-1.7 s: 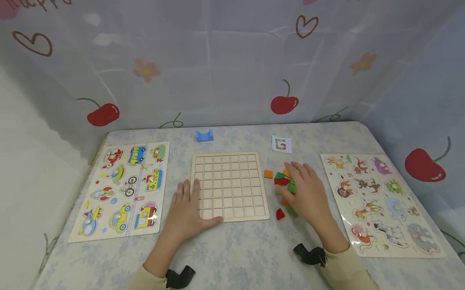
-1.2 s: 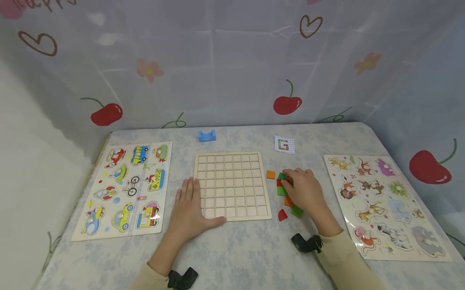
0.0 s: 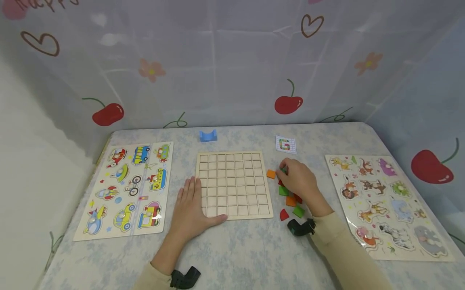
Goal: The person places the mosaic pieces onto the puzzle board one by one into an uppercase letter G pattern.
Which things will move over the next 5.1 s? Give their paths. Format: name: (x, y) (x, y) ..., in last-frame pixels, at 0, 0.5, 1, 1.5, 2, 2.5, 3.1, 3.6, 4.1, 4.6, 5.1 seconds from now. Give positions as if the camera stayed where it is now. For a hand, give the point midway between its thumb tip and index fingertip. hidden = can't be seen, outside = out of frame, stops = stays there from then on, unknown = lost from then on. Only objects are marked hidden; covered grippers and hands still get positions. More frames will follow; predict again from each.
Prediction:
dark green quarter-circle tile: (284, 170) (284, 170) (283, 169) (279, 165) (252, 162) (240, 163) stops
right hand: (281, 172) (285, 170) (284, 171) (279, 165) (253, 162) (241, 163) (240, 165) (276, 160) (292, 174) stops

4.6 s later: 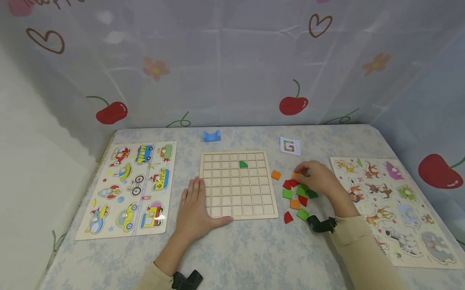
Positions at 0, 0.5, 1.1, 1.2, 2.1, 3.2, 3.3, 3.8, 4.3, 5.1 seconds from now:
orange square tile: (296, 176) (294, 176) (261, 166) (257, 166) (234, 164) stops
light green square tile: (310, 179) (310, 179) (310, 179) (310, 179) (310, 179) hidden hidden (310, 179) (308, 177) (277, 162)
right hand: (296, 176) (294, 176) (263, 166) (257, 165) (234, 163) (273, 166) (284, 168) (312, 177) (310, 178) (280, 161)

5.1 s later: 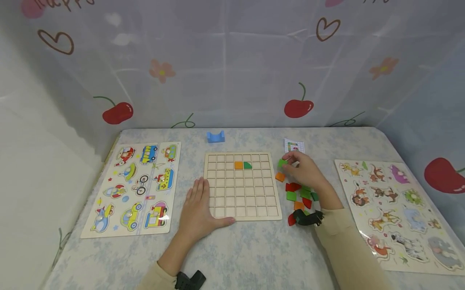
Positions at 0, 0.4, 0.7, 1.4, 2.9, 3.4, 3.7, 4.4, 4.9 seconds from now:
light green square tile: (282, 164) (246, 163) (232, 164) stops
dark green quarter-circle tile: (315, 197) (315, 197) (315, 197) (315, 197) hidden (317, 196) (316, 194) (316, 190) (293, 173)
right hand: (284, 163) (248, 161) (233, 163) (231, 164) (301, 181) (318, 198) (317, 196) (316, 190) (293, 174)

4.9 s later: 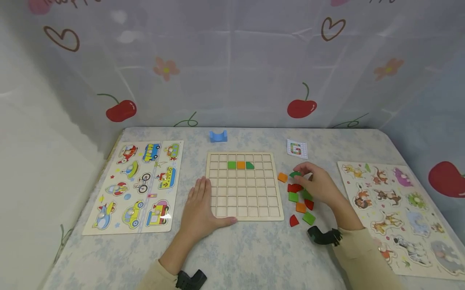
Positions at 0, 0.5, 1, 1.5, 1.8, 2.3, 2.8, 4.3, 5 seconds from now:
dark green quarter-circle tile: (296, 174) (247, 169) (226, 165) stops
light green square tile: (309, 187) (309, 187) (309, 187) (309, 187) (309, 187) (309, 187) hidden (288, 174) (230, 171)
right hand: (295, 175) (248, 168) (228, 165) (223, 164) (223, 165) (232, 164) (272, 167) (290, 174) (232, 171)

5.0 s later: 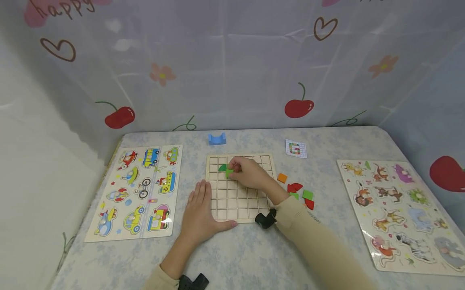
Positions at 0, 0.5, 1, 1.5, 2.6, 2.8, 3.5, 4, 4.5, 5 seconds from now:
orange square tile: (282, 178) (282, 178) (282, 178) hidden (282, 178) (282, 178) (249, 176) (224, 183) (221, 184) (221, 185)
right hand: (231, 173) (224, 175) (224, 177) (249, 175) (283, 180) (285, 179) (251, 175) (225, 182) stops

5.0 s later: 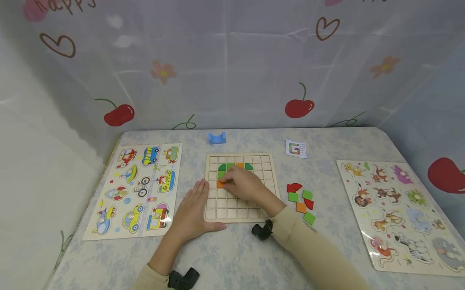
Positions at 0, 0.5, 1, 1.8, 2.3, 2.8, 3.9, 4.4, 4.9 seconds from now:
light green square tile: (307, 195) (307, 195) (308, 195) (308, 195) (308, 194) (305, 189) (230, 190) (222, 191) (221, 192)
right hand: (224, 185) (253, 183) (294, 186) (307, 193) (307, 195) (305, 188) (230, 191) (222, 192) (221, 193)

